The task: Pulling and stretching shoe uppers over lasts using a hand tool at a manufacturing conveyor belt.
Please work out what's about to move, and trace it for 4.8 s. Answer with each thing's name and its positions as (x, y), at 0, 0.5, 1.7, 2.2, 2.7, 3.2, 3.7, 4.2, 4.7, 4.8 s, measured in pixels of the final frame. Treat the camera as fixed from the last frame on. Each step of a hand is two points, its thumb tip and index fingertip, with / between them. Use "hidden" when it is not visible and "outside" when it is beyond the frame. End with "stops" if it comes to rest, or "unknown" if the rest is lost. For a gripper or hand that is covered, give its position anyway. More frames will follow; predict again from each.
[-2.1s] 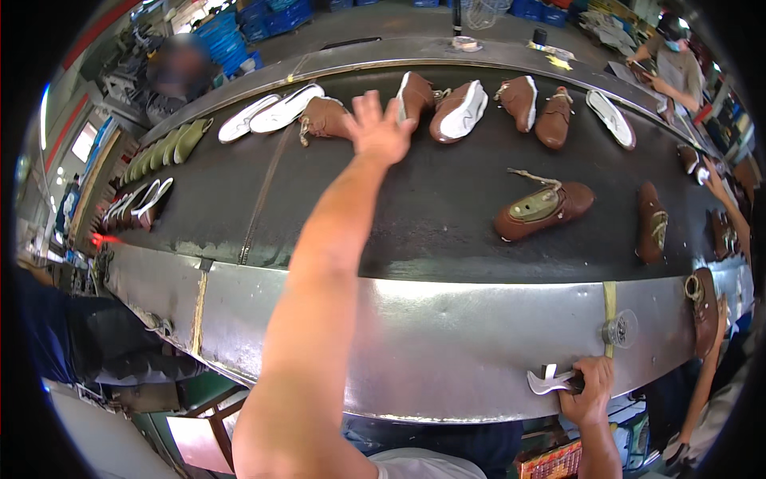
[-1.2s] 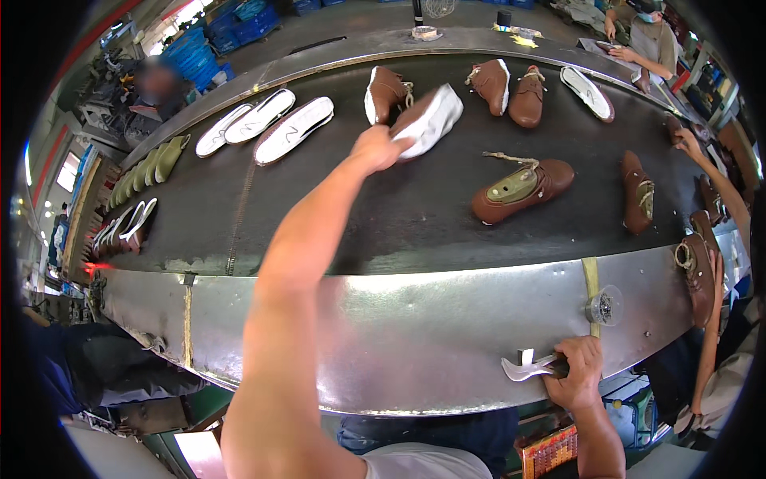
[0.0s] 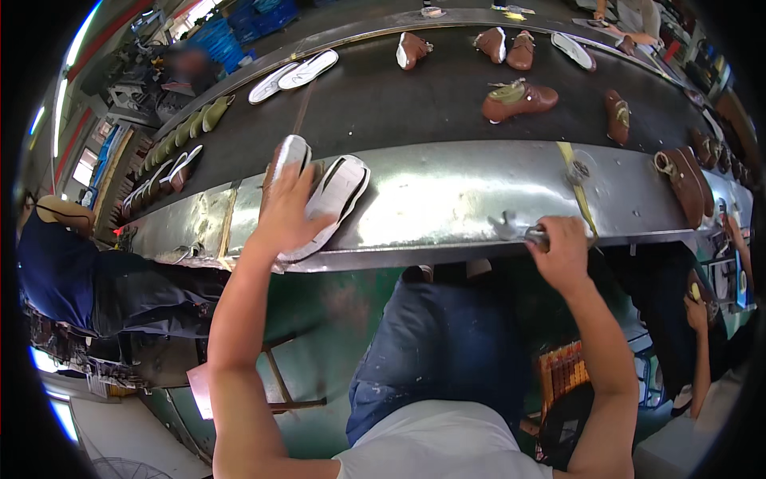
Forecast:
brown laced shoe with white underside: (328, 206) (391, 274) (456, 340) (457, 342) (470, 339) (468, 340) (477, 338) (475, 341) (478, 337) (480, 337)
brown laced shoe with white underside: (286, 174) (290, 194) stops
metal lasting pliers: (533, 235) (517, 336) (483, 327) (484, 335) (515, 315) (497, 326) (511, 359) (490, 358) (500, 355) (500, 337)
left hand: (327, 216)/(308, 166) (393, 239)/(388, 203) (453, 309)/(456, 289) (456, 312)/(461, 289) (465, 327)/(464, 304) (451, 352)/(460, 324) (465, 370)/(454, 325) (444, 330)/(457, 328) (455, 336)/(452, 323) (461, 339)/(456, 317)
right hand: (530, 242)/(541, 224) (506, 357)/(504, 347) (484, 348)/(485, 347) (493, 355)/(499, 350) (497, 338)/(511, 330) (484, 353)/(489, 338) (523, 379)/(522, 364) (513, 371)/(511, 365) (512, 365)/(514, 348) (511, 348)/(515, 333)

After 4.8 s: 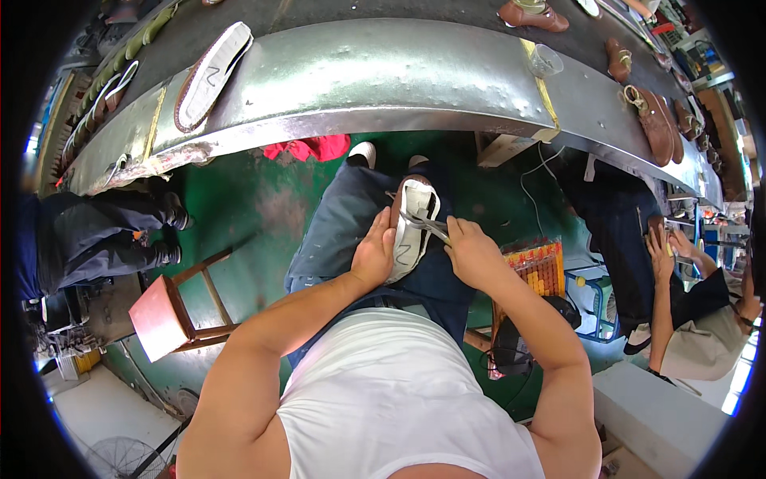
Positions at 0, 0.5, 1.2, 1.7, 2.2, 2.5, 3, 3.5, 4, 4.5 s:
brown laced shoe with white underside: (412, 229) (412, 230) (398, 203) (406, 238) (404, 243) (398, 236) (402, 242) stops
metal lasting pliers: (434, 230) (442, 207) (469, 241) (439, 254) (424, 238) (415, 249) (447, 255) (427, 218) (415, 266) (429, 280)
left hand: (391, 231)/(386, 207) (406, 252)/(413, 217) (411, 162)/(397, 154) (388, 230)/(392, 222) (386, 213)/(407, 223) (388, 212)/(403, 212) (408, 218)/(410, 211) (414, 227)/(413, 219) (412, 225)/(416, 220) (407, 252)/(404, 221)
right hand: (446, 243)/(451, 226) (442, 227)/(448, 232) (463, 262)/(458, 254) (448, 274)/(448, 261) (436, 257)/(451, 257) (409, 269)/(418, 274) (456, 269)/(448, 276) (436, 234)/(451, 238) (436, 279)/(435, 261) (441, 302)/(447, 299)

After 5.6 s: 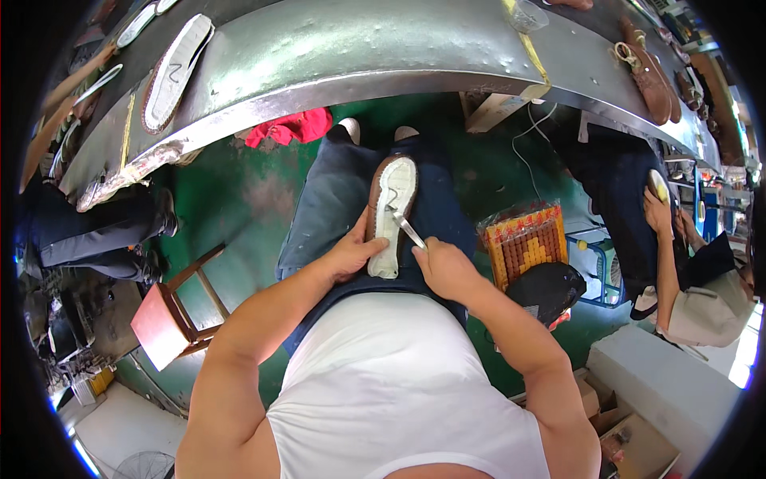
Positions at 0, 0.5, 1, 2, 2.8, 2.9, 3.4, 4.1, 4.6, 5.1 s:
brown laced shoe with white underside: (391, 216) (386, 204) outside outside stops
brown laced shoe with white underside: (177, 73) (177, 73) (222, 109) (352, 213) (366, 215) (370, 215) (372, 215) (366, 214) (378, 213) (389, 216)
metal lasting pliers: (410, 234) (442, 212) (440, 213) (440, 208) (424, 203) (414, 219) (410, 218) (400, 194) (417, 160) (426, 199)
left hand: (388, 244)/(379, 203) (383, 229)/(377, 200) outside (350, 200)/(327, 149) (362, 181)/(362, 154) (364, 175)/(367, 155) (366, 176)/(365, 152) (354, 181)/(366, 152) (377, 177)/(373, 153) (363, 222)/(381, 182)
right hand: (417, 252)/(428, 252) (449, 214)/(434, 231) (449, 210)/(431, 228) (434, 230)/(431, 224) (422, 222)/(419, 222) (410, 245)/(405, 242) (409, 223)/(400, 225) (402, 210)/(414, 209) (414, 180)/(424, 187) (408, 226)/(419, 207)

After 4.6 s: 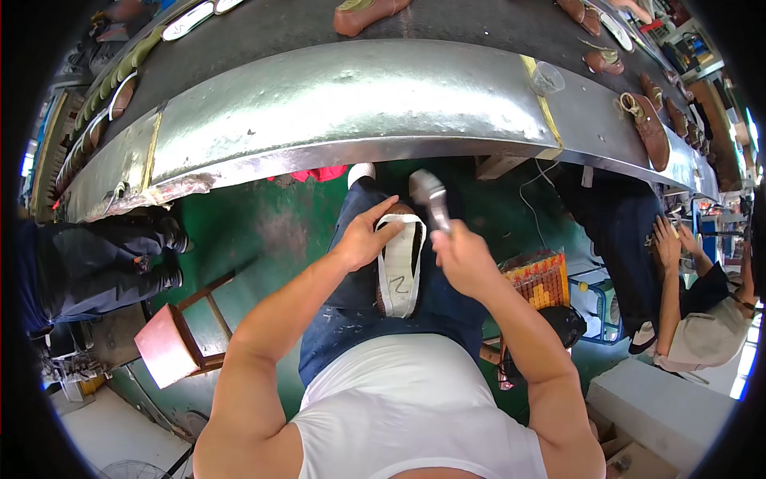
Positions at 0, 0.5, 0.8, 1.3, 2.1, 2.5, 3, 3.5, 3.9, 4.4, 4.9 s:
brown laced shoe with white underside: (399, 261) (408, 264) (424, 262) (427, 266) (422, 257) stops
metal lasting pliers: (439, 216) (443, 249) (473, 269) (438, 280) (436, 288) (440, 284) (448, 260) (443, 256) (450, 274) (470, 250) (448, 249)
left hand: (400, 227)/(395, 204) (385, 269)/(402, 232) (405, 299)/(398, 254) (413, 283)/(414, 248) (396, 247)/(403, 240) (396, 247)/(400, 236) (408, 257)/(406, 228) (408, 258)/(401, 226) (410, 263)/(411, 230) (414, 267)/(424, 234) (415, 281)/(417, 241)
right hand: (436, 235)/(444, 240) (425, 274)/(436, 255) (465, 289)/(465, 282) (467, 295)/(461, 273) (451, 308)/(448, 279) (465, 306)/(457, 276) (462, 277)/(463, 256) (457, 269)/(454, 255) (450, 286)/(447, 290) (472, 263)/(472, 271) (451, 261)/(462, 264)

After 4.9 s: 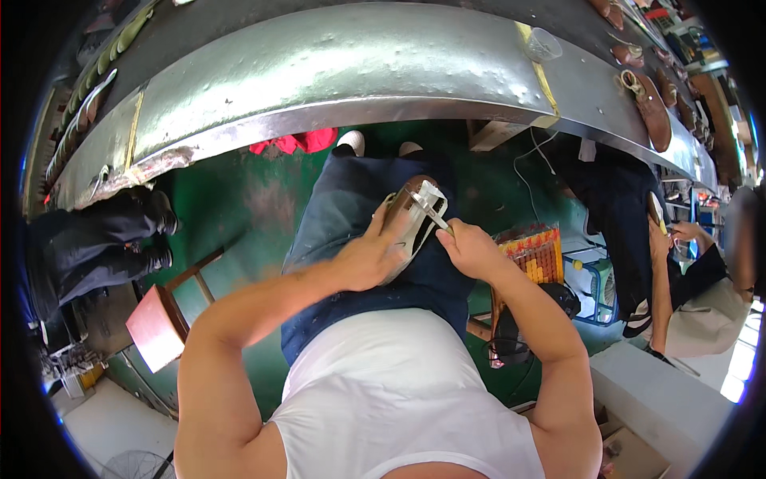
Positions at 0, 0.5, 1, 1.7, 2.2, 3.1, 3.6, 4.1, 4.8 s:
brown laced shoe with white underside: (409, 226) (406, 227) (391, 203) (404, 228) (412, 233) (395, 230) (401, 235) (399, 235) (406, 235)
metal lasting pliers: (437, 219) (414, 242) (469, 233) (436, 251) (440, 234) (423, 245) (466, 234) (438, 219) (436, 273)
left hand: (401, 253)/(403, 210) (392, 254)/(383, 218) (380, 206)/(361, 161) (386, 225)/(383, 225) (398, 237)/(385, 241) (397, 212)/(396, 199) (412, 216)/(403, 201) (414, 224)/(400, 213) (415, 235)/(403, 201)
right hand: (440, 232)/(452, 235) (418, 255)/(431, 255) (471, 242)/(456, 250) (445, 277)/(449, 272) (454, 260)/(462, 261) (418, 260)/(418, 271) (477, 257)/(473, 256) (439, 230)/(447, 244) (447, 284)/(457, 282)

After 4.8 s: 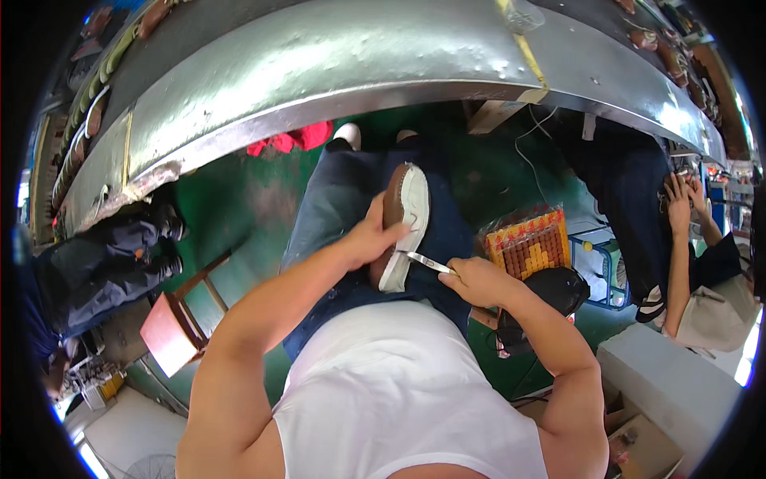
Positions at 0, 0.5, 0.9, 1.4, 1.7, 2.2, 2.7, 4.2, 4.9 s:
brown laced shoe with white underside: (399, 228) (393, 229) (391, 228) (375, 199) (328, 122) (331, 64) (264, 58) outside outside
metal lasting pliers: (431, 265) (419, 236) (440, 228) (456, 235) (452, 234) (449, 234) (442, 203) (471, 75) (468, 63)
left hand: (407, 227)/(393, 193) (389, 272)/(362, 220) (388, 268)/(362, 212) (395, 225)/(372, 167) (289, 119)/(359, 108) (295, 60)/(355, 53) (257, 100)/(238, 77) outside outside
right hand: (442, 275)/(454, 272) (425, 242)/(441, 245) (442, 243)/(444, 253) (460, 230)/(446, 247) (457, 229)/(446, 246) (453, 230)/(444, 247) (449, 229)/(457, 202) (480, 96)/(493, 71) (485, 78)/(486, 55)

